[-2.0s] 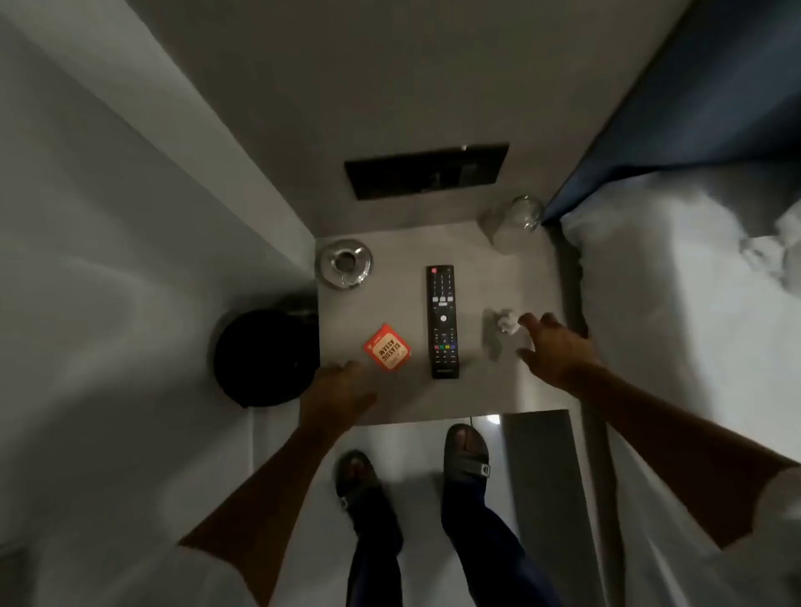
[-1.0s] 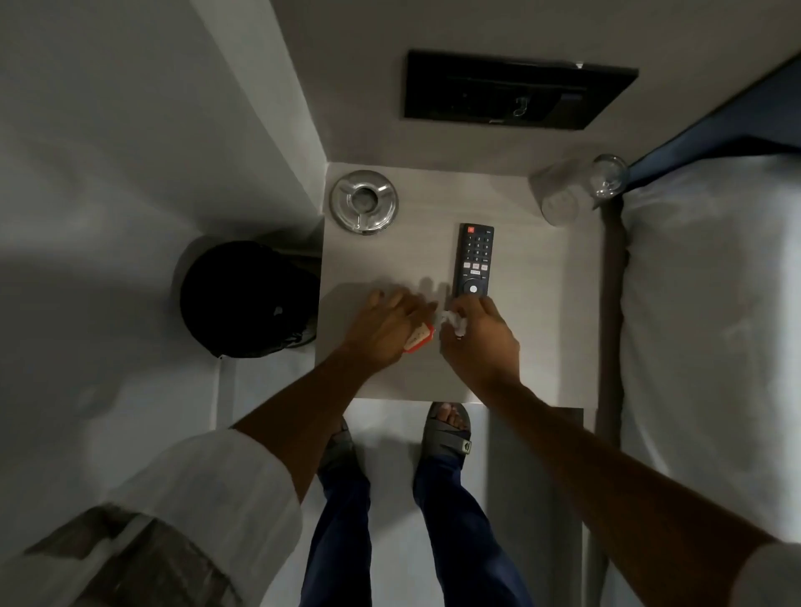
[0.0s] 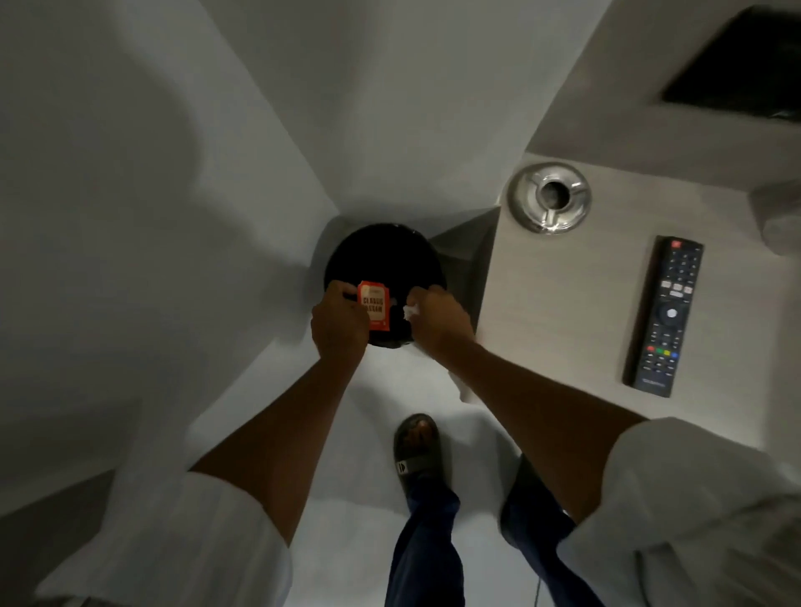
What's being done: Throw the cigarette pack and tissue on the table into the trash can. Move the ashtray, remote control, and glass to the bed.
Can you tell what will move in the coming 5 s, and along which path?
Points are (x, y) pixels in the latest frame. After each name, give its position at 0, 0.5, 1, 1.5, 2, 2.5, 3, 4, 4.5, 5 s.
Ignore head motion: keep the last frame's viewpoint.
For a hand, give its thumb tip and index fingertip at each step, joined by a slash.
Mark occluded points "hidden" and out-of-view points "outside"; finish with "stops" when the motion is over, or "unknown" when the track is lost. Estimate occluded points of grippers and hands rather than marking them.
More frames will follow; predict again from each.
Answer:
red cigarette pack: (373, 305) (392, 298) stops
crumpled white tissue: (411, 310) (414, 282) hidden hidden hidden hidden hidden hidden hidden hidden
round metal ashtray: (551, 196) (551, 196) (551, 196) (562, 195) (775, 313) outside outside outside stops
black remote control: (667, 315) (667, 315) (667, 315) (670, 309) outside outside outside outside stops
clear drinking glass: (783, 223) (783, 223) (783, 223) (783, 223) (783, 223) (783, 223) (783, 223) outside outside outside
left hand: (352, 299)/(352, 295) (373, 302)/(362, 286) (567, 305)/(562, 270) (573, 232)/(554, 163) (771, 365)/(793, 280) outside outside outside outside outside
right hand: (413, 315)/(410, 301) (449, 293)/(446, 277) (641, 350)/(662, 327) (655, 341)/(686, 324) outside outside outside outside outside outside

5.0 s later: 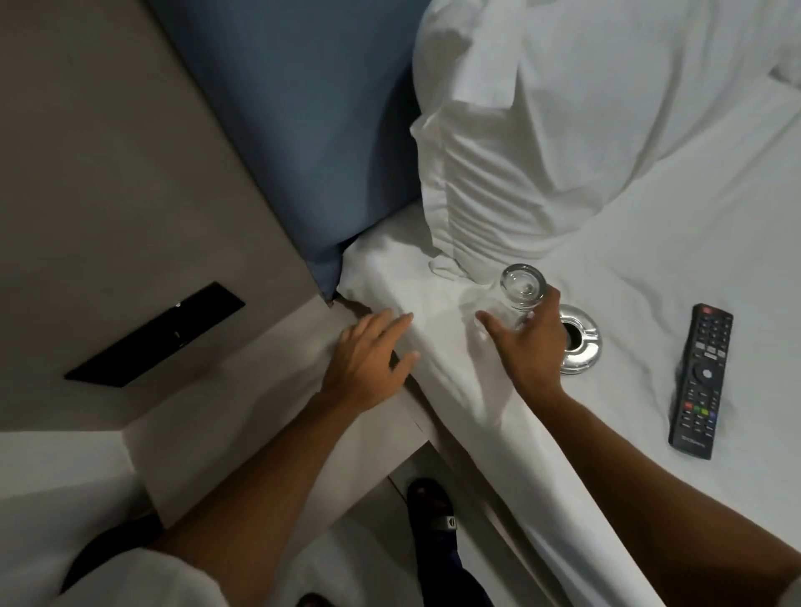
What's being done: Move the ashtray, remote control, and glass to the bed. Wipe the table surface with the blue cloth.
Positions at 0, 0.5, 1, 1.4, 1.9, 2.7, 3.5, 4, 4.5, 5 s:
clear drinking glass: (517, 298) (497, 306) hidden hidden hidden hidden hidden hidden hidden hidden
blue cloth: hidden hidden outside outside outside outside (333, 442) (297, 412) (316, 482) (361, 384)
left hand: (415, 354)/(405, 316) (313, 478)/(293, 431) outside outside outside outside (241, 522)/(214, 498) stops
right hand: (479, 313)/(529, 290) (489, 327)/(559, 316) outside outside outside outside (293, 456)/(317, 410) (262, 425)/(280, 385) (293, 502)/(288, 463) (339, 386)/(344, 354)

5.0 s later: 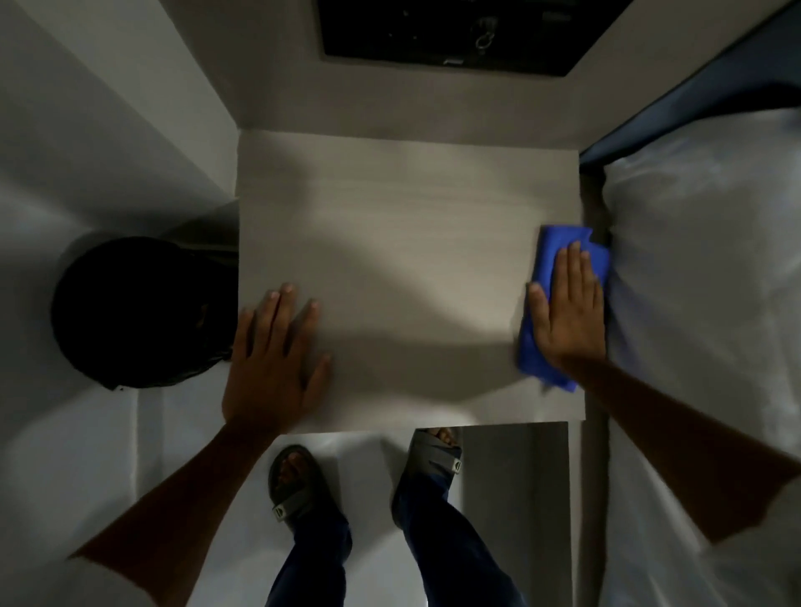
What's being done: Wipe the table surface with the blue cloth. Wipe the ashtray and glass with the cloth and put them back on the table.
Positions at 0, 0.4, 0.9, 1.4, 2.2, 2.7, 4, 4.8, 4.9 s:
blue cloth: (563, 304) (464, 211) (300, 206) (290, 313) (545, 382) (387, 371) outside outside outside
left hand: (325, 351)/(307, 299) (324, 353)/(308, 300) (318, 352)/(294, 303) (246, 411)/(220, 371) (345, 405)/(332, 354) (356, 374)/(330, 346) outside outside outside
right hand: (536, 287)/(564, 252) (421, 199)/(440, 157) (251, 213)/(251, 162) (242, 326)/(246, 277) (523, 360)/(560, 336) (428, 335)/(457, 313) outside outside outside

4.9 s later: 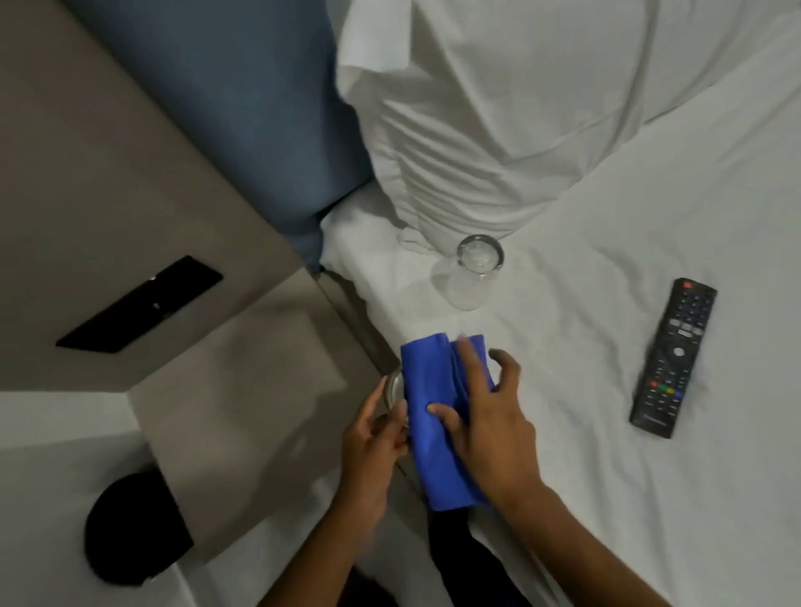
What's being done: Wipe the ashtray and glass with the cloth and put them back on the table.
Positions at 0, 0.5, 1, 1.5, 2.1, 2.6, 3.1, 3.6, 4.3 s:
round metal ashtray: (397, 392) (286, 414) (210, 469) (132, 526) (169, 489) (172, 420) (149, 405) stops
clear drinking glass: (474, 270) (474, 270) (474, 270) (474, 270) (474, 270) (474, 270) (474, 270) (474, 270) (466, 288)
blue cloth: (447, 417) (328, 411) (243, 451) (184, 492) (200, 478) (245, 457) (288, 437) (329, 418) (538, 406)
left hand: (411, 398)/(395, 373) (308, 408)/(298, 386) (213, 450)/(221, 427) (144, 487)/(140, 467) (169, 477)/(168, 461) (160, 431)/(173, 434) (143, 424)/(154, 433) (253, 350)/(243, 334) (494, 296)/(450, 257)
right hand: (431, 398)/(466, 340) (344, 453)/(323, 386) (240, 512)/(226, 445) (205, 522)/(147, 489) (232, 513)/(167, 482) unknown

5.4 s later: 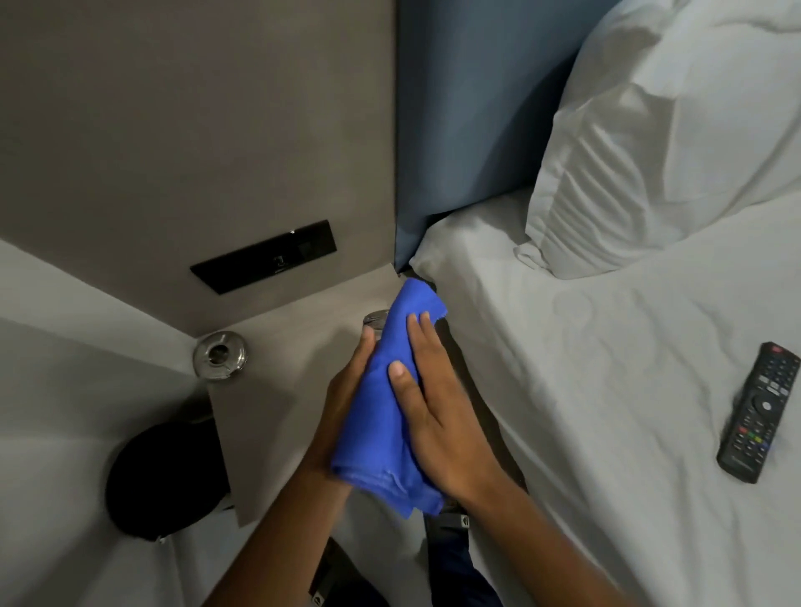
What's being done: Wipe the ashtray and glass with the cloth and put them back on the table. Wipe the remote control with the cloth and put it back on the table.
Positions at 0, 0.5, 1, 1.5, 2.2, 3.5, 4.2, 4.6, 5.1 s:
black remote control: (758, 412) (758, 412) (758, 412) (758, 412) (758, 412) (561, 378) (249, 376) (235, 435) (227, 430)
clear drinking glass: (377, 328) (378, 364) (380, 354) (383, 286) (377, 280) stops
blue cloth: (392, 400) (405, 393) (427, 424) (485, 400) (531, 395) (637, 328) (298, 438) (251, 343) (302, 387)
left hand: (375, 343)/(407, 340) (395, 380)/(404, 388) (392, 323)/(373, 335) (404, 293)/(379, 278) (425, 297)/(413, 270) (552, 381)/(562, 365) (224, 396)/(256, 387) (203, 444)/(219, 419) (224, 453)/(249, 426)
right hand: (395, 366)/(416, 313) (405, 351)/(418, 305) (414, 394)/(417, 376) (482, 384)/(484, 367) (531, 375)/(533, 358) (650, 364)/(649, 320) (319, 523)/(250, 465) (275, 380)/(235, 339) (299, 359)/(283, 339)

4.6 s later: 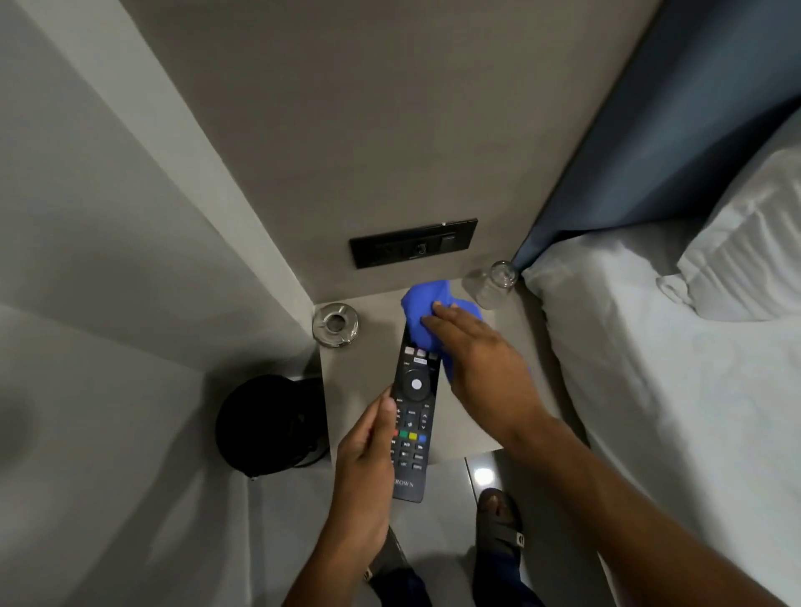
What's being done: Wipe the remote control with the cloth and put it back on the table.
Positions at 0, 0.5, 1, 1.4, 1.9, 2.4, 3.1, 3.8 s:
black remote control: (414, 398) (397, 393) (409, 347) (418, 369) (434, 376) stops
blue cloth: (438, 319) (480, 369) (433, 374) (533, 439) (574, 432) (577, 431) outside outside
left hand: (391, 399)/(404, 381) (406, 412)/(414, 393) (409, 362)/(450, 365) (441, 379)/(425, 376) (456, 388)/(427, 377) (540, 385)/(545, 392) (342, 605)/(342, 569) outside
right hand: (453, 357)/(425, 312) (482, 342)/(467, 321) (443, 394)/(422, 358) (528, 406)/(515, 390) (569, 405)/(557, 387) (586, 392)/(574, 388) outside/(442, 559) outside

